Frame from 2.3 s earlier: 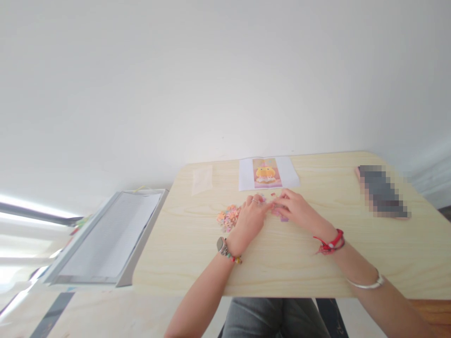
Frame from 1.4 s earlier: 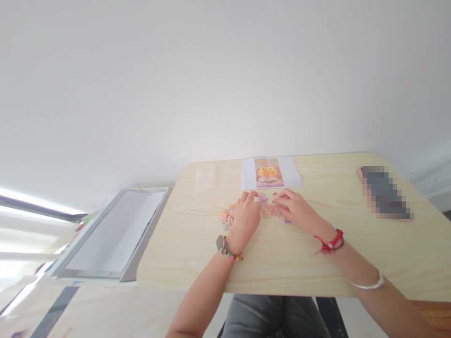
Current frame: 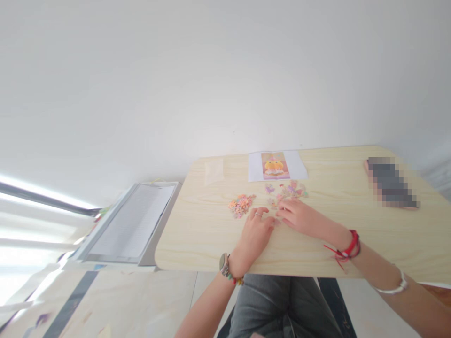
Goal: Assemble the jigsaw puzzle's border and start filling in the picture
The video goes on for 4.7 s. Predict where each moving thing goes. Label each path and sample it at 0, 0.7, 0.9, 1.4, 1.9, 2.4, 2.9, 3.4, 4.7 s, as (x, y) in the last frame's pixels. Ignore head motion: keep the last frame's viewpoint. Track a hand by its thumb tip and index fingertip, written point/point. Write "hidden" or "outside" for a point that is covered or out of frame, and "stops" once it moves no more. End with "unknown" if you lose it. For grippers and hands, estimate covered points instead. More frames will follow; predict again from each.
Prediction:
mauve edge puzzle piece: hidden hidden hidden hidden hidden hidden hidden (283, 190) (280, 220)
left hand: (269, 227)/(273, 225) (272, 225)/(271, 219) (270, 222)/(272, 219) (270, 222)/(272, 218) (271, 221)/(272, 217) (270, 219)/(271, 214) (270, 218)/(271, 214) (270, 219)/(273, 218) (272, 224)/(280, 224)
right hand: (283, 217)/(279, 220) (317, 205)/(312, 207) (307, 190)/(305, 195) (291, 197)/(288, 201) (302, 190)/(298, 191) (304, 190)/(300, 191) (289, 194)/(286, 195) (284, 192)/(284, 195) (284, 219)/(282, 225)

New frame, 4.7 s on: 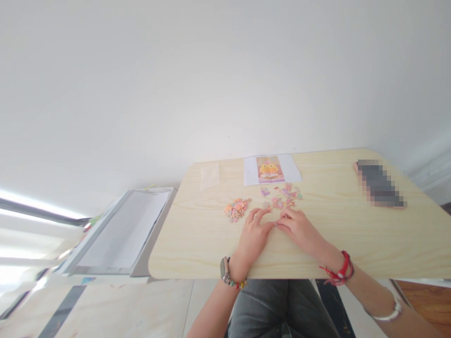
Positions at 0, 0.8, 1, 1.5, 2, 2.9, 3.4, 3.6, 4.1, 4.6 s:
pink puzzle piece with orange tab: hidden hidden hidden hidden (275, 204) (292, 222) (288, 222) (285, 224) stops
left hand: (268, 227)/(276, 228) (268, 226)/(273, 226) (267, 225)/(272, 226) (265, 223)/(270, 223) (263, 222)/(269, 222) (273, 230)/(280, 227) stops
right hand: (280, 223)/(278, 229) (300, 190)/(295, 194) (297, 191)/(293, 194) (284, 213)/(278, 214) (277, 213)/(277, 215) (296, 223)/(290, 225) (289, 225)/(288, 225) (285, 227)/(284, 226) stops

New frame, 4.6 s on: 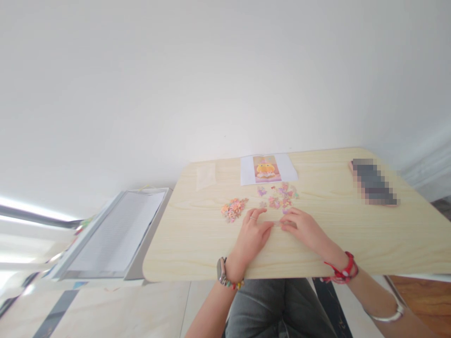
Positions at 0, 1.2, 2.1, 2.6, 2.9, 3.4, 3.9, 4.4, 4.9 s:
left hand: (268, 228)/(275, 226) (264, 224)/(268, 222) (263, 224)/(268, 222) (263, 224)/(269, 222) (263, 224)/(268, 222) (268, 208)/(274, 204) (267, 200)/(274, 196) (274, 209)/(281, 204) (277, 213)/(282, 207)
right hand: (283, 225)/(280, 226) (294, 196)/(289, 197) (293, 200)/(292, 199) (271, 203)/(276, 205) (275, 202)/(277, 206) (296, 188)/(292, 189) (294, 195)/(291, 194) (285, 203)/(283, 206) (285, 205)/(285, 206)

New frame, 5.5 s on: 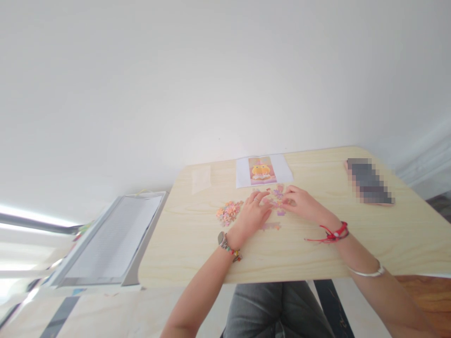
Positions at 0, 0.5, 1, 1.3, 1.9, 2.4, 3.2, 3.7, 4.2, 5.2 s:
pink edge puzzle piece: hidden hidden hidden hidden (291, 193) (286, 220) (288, 224) stops
left hand: (270, 211)/(275, 207) (266, 209)/(271, 207) (256, 203)/(261, 200) (251, 201)/(255, 199) (255, 202)/(259, 199) (276, 225)/(277, 225) (260, 218)/(261, 216) (260, 227)/(262, 228) (255, 219)/(257, 212) (257, 208)/(259, 205)
right hand: (281, 205)/(282, 208) (291, 194)/(289, 196) (292, 191)/(289, 191) (292, 190)/(290, 190) (293, 189)/(293, 192) (287, 223)/(287, 225) (295, 225)/(290, 225) (291, 223)/(289, 228) (304, 202)/(301, 203) (295, 203)/(296, 204)

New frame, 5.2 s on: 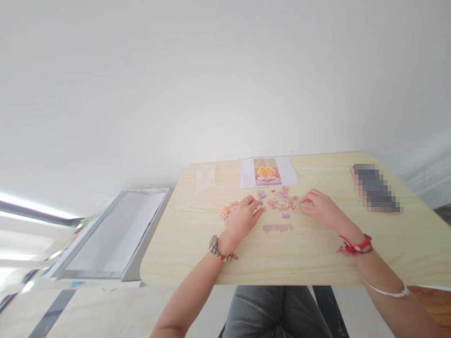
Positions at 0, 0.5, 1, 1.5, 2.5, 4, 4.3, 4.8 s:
green and pink corner puzzle piece: (301, 204) (279, 215) (281, 221) (280, 217) (283, 219) (293, 227) stops
left hand: (261, 209)/(263, 206) (274, 221)/(278, 212) (278, 226)/(281, 219) (275, 219)/(278, 213) (277, 222)/(276, 213) (262, 225)/(262, 225) (263, 221)/(262, 218) (259, 222)/(260, 218)
right hand: (299, 206)/(300, 207) (281, 218)/(279, 216) unknown

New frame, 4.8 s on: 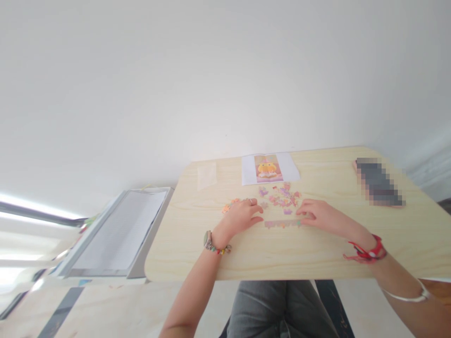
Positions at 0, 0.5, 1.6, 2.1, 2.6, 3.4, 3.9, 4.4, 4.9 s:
small purple puzzle piece: hidden hidden hidden hidden hidden (290, 193) (291, 192) (260, 178) (257, 181)
left hand: (260, 218)/(261, 214) (264, 222)/(264, 226) (258, 207)/(260, 203) (259, 207)/(259, 208) (259, 207)/(260, 204) (260, 205)/(261, 204) (258, 204)/(260, 203) stops
right hand: (301, 218)/(296, 218) (300, 220)/(295, 226) (296, 199)/(293, 205) (297, 196)/(294, 200) (298, 193)/(297, 196) (288, 196)/(293, 199) (290, 195)/(291, 196) (263, 187)/(262, 189) (261, 187)/(259, 187)

